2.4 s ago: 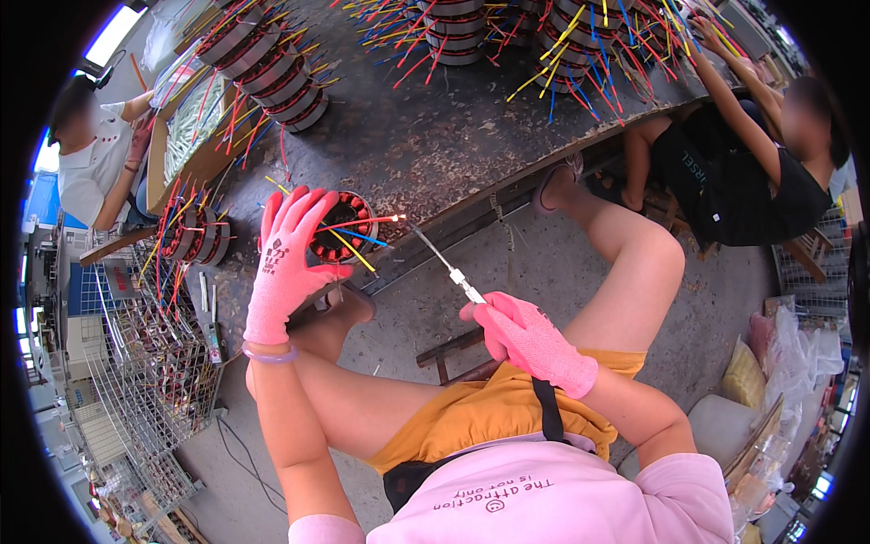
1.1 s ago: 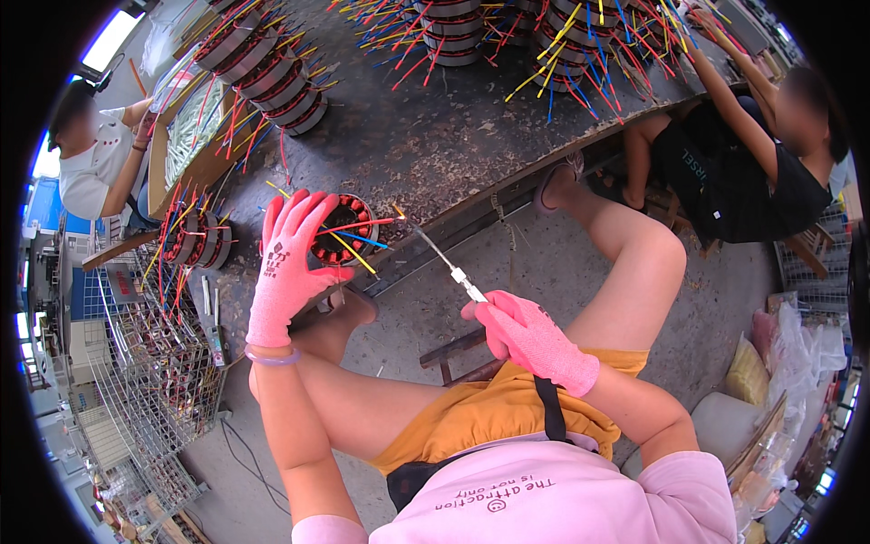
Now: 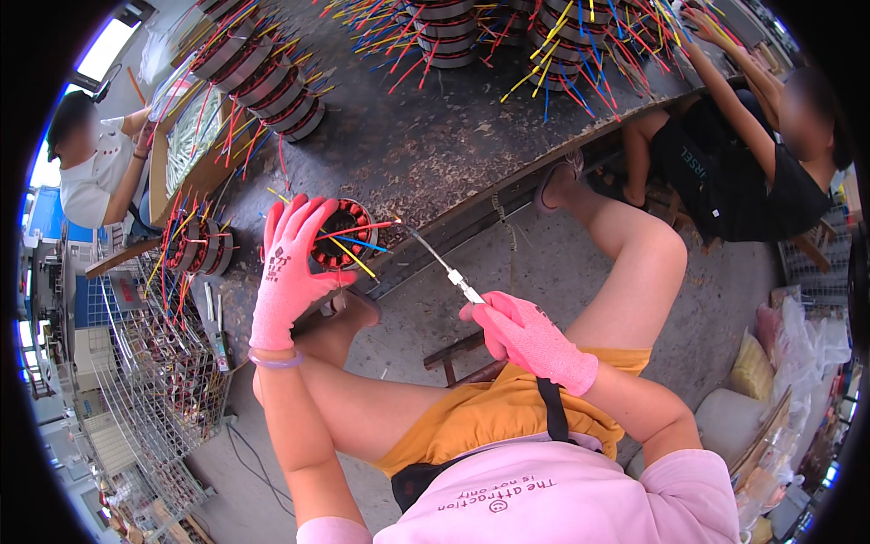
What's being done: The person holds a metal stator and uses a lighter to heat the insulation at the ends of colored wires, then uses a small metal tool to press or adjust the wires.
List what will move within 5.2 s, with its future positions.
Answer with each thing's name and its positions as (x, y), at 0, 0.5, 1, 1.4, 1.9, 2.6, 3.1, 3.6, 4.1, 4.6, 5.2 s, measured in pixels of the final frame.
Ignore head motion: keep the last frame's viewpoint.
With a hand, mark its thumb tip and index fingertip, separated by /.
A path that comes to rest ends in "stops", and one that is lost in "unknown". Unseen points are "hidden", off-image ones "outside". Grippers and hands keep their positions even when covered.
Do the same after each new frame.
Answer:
slim metal gas torch: (454, 276) (454, 276) (459, 276) (469, 271) (499, 241) (512, 226) (511, 229) (528, 228) (525, 222) (536, 215) (532, 209)
metal stator with colored wires: (343, 234) (343, 233) (344, 234) (324, 243) (173, 59) (212, 46) (212, 44) (214, 44) (214, 44) (220, 51) (223, 46)
left hand: (344, 276)/(334, 201) (345, 276)/(333, 201) (348, 275)/(333, 202) (346, 278)/(321, 211) (187, 72)/(157, 44) (222, 43)/(205, 31) (218, 58)/(184, 39) (305, 142)/(275, 138) (319, 116)/(267, 129) (331, 111)/(255, 134) (329, 111)/(267, 119)
right hand: (480, 308)/(471, 324) (479, 308)/(470, 323) (482, 308)/(473, 324) (501, 304)/(484, 314) (530, 276)/(505, 284) (538, 264)/(513, 276) (540, 270)/(511, 278) (555, 269)/(526, 278) (552, 262)/(525, 269) (560, 257)/(531, 264) (555, 250)/(529, 259)

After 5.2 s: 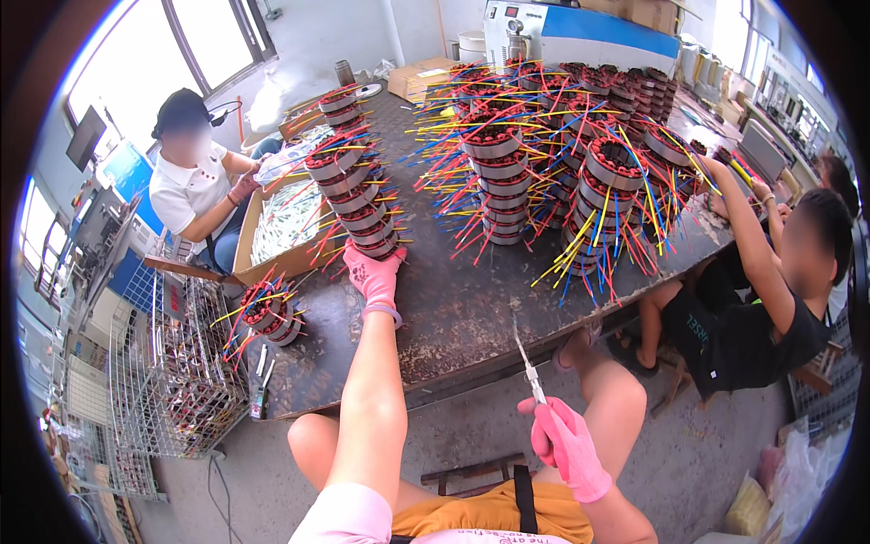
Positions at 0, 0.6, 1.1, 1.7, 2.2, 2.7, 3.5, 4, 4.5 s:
slim metal gas torch: (531, 374) (527, 372) (535, 370) (536, 369) (533, 361) (535, 361) (537, 358) (546, 359) (545, 360)
metal stator with colored wires: (334, 162) (346, 148) (355, 144) (344, 145) (356, 137) (357, 134) (348, 136) stops
metal stator with colored wires: (343, 181) (354, 170) (362, 166) (352, 167) (362, 160) (365, 156) (356, 158) stops
tall stack of wired stators: (360, 212) (367, 202) (376, 204) (364, 199) (372, 192) (374, 191) (364, 190) stops
left hand: (402, 250)/(351, 237) (400, 255)/(365, 222) (392, 262)/(353, 225) (404, 233)/(351, 231) (393, 241)/(369, 212) (401, 236)/(352, 226) (390, 229)/(348, 221) (386, 227)/(347, 224) (388, 240)/(370, 239)
right hand: (540, 406)/(522, 409) (537, 402)/(519, 405) (542, 404)/(523, 407) (545, 404)/(527, 407) (542, 393)/(525, 397) (543, 395)/(524, 397) (548, 389)/(530, 393) (556, 390)/(536, 395) (557, 392)/(536, 395)

